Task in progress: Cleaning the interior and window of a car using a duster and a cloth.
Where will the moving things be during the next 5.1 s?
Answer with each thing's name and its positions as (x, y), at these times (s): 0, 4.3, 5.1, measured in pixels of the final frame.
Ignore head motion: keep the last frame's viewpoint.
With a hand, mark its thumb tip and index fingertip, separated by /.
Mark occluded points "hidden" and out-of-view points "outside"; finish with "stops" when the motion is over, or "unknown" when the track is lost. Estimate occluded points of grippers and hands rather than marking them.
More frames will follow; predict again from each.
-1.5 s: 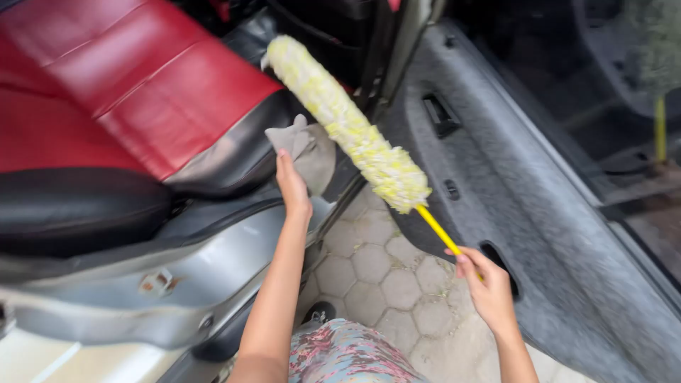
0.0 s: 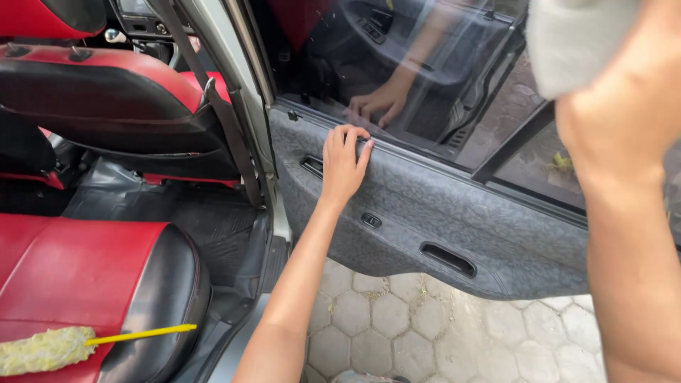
grey cleaning cloth: (575, 43) outside outside
left hand: (370, 143)/(365, 135) (456, 172)/(455, 152) (461, 164)/(453, 150)
right hand: (599, 67)/(626, 3) outside outside

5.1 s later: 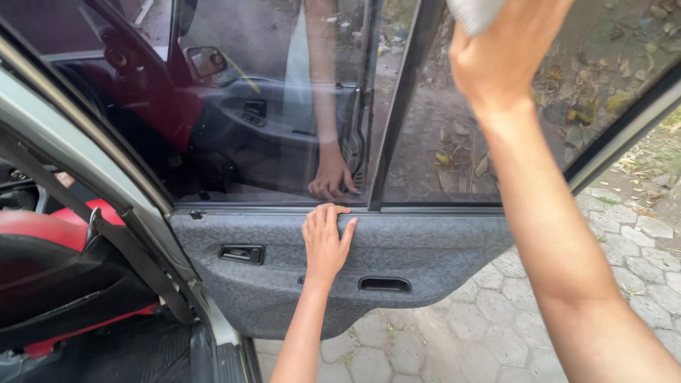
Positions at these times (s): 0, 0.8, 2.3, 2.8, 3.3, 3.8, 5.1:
grey cleaning cloth: (473, 13) (516, 35) (506, 195) (467, 210) (394, 241) (319, 251) (260, 256)
left hand: (356, 221)/(346, 210) (378, 212)/(375, 203) (378, 216)/(369, 209) (375, 217)/(372, 213) (337, 289)/(331, 277) (305, 321)/(301, 310) (268, 298)/(277, 289)
right hand: (472, 23)/outside (509, 56)/outside (504, 214)/(500, 186) (465, 230)/(459, 213) (393, 261)/(387, 235) (317, 280)/(313, 248) (268, 270)/(256, 253)

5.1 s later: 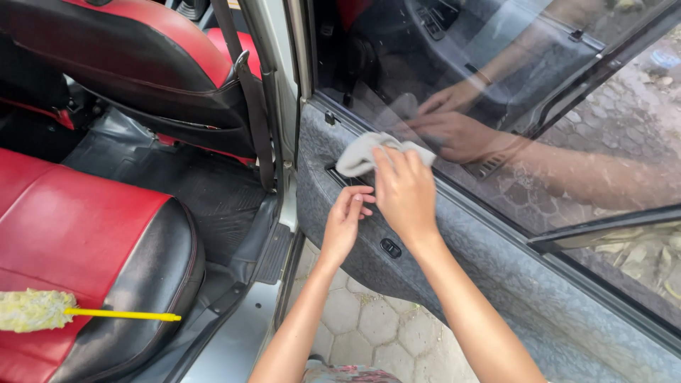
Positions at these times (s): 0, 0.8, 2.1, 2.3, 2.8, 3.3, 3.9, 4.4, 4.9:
grey cleaning cloth: (378, 152) (535, 254) (480, 263) (432, 215) outside (514, 158) outside (481, 51) outside
left hand: (361, 195)/(372, 191) (414, 282)/(416, 264) (487, 292)/(457, 236) (433, 226)/(423, 203) (410, 31)/outside (498, 184)/(538, 179) outside (449, 80)/(501, 75) outside
right hand: (378, 170)/(376, 148) (533, 274)/(530, 255) (514, 264)/(495, 255) (582, 226)/(565, 211) (641, 174)/(668, 139) (635, 155)/outside (626, 155)/outside (636, 150)/outside (635, 152)/outside

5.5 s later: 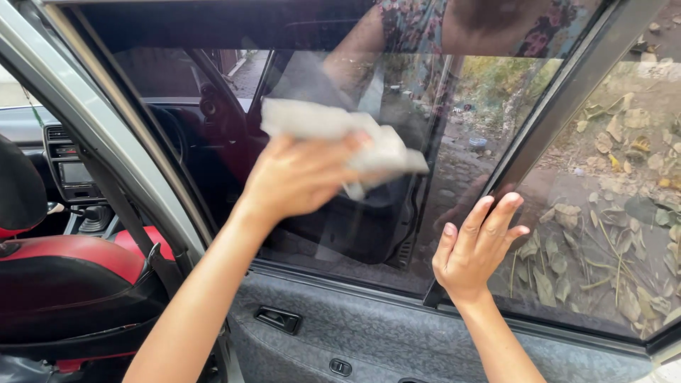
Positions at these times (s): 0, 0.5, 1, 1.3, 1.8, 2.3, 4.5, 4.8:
grey cleaning cloth: (346, 138) (370, 74) (362, 261) (279, 169) (304, 229) (306, 158) hidden (558, 240)
left hand: (335, 176)/(372, 160) (396, 113)/(435, 75) (346, 278)/(368, 264) (278, 183)/(289, 161) (331, 255)/(334, 230) (371, 172)/(357, 140) unknown
right hand: (453, 224)/(489, 198) (460, 221)/(504, 194) (473, 225)/(527, 198) (478, 232)/(522, 211) (476, 217)/(527, 196) (437, 234)/(446, 191) (656, 307)/(642, 276) (659, 318)/(654, 308)

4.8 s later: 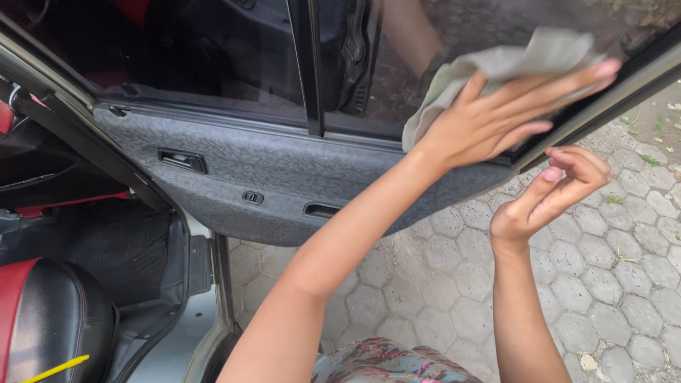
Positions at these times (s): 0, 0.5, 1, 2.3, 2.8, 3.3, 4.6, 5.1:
grey cleaning cloth: (495, 85) (359, 129) (402, 156) (218, 164) (158, 155) (185, 162) (284, 230) (240, 223)
left hand: (530, 116)/(578, 97) (398, 161)/(426, 133) (444, 182)/(431, 155) (252, 172)/(236, 154) (190, 162)/(170, 144) (211, 178)/(200, 154) (297, 240)/(289, 216) (238, 224)/(229, 208)
right hand: (554, 168)/(556, 161) (528, 188)/(522, 175) (497, 204)/(488, 194) (334, 225)/(321, 214) (251, 207)/(239, 190) (255, 190)/(238, 180) (279, 174)/(270, 171) (275, 176)/(265, 173)

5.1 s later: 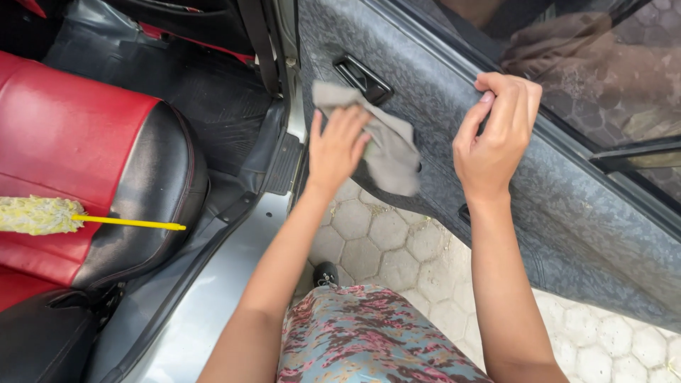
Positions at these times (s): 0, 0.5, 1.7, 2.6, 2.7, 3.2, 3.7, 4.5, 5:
yellow fluffy duster: (43, 215) (43, 215) (43, 215) (24, 272) (25, 251) (38, 191) outside outside (0, 93)
grey cleaning cloth: (375, 136) (419, 176) (252, 275) (75, 377) (62, 372) outside outside (5, 242) (20, 249)
left hand: (372, 136)/(369, 115) (451, 195)/(429, 170) (239, 283)/(240, 270) outside (50, 378)/(37, 377) outside (16, 221)/outside (40, 197)/outside (75, 200)/(5, 214)
right hand: (488, 95)/(480, 87) (476, 124)/(464, 114) (379, 321)/(359, 302) (144, 283)/(114, 272) (144, 254)/(124, 240) (157, 173)/(142, 163) (100, 120)/(91, 113) (76, 112)/(68, 101) (122, 113)/(110, 101)

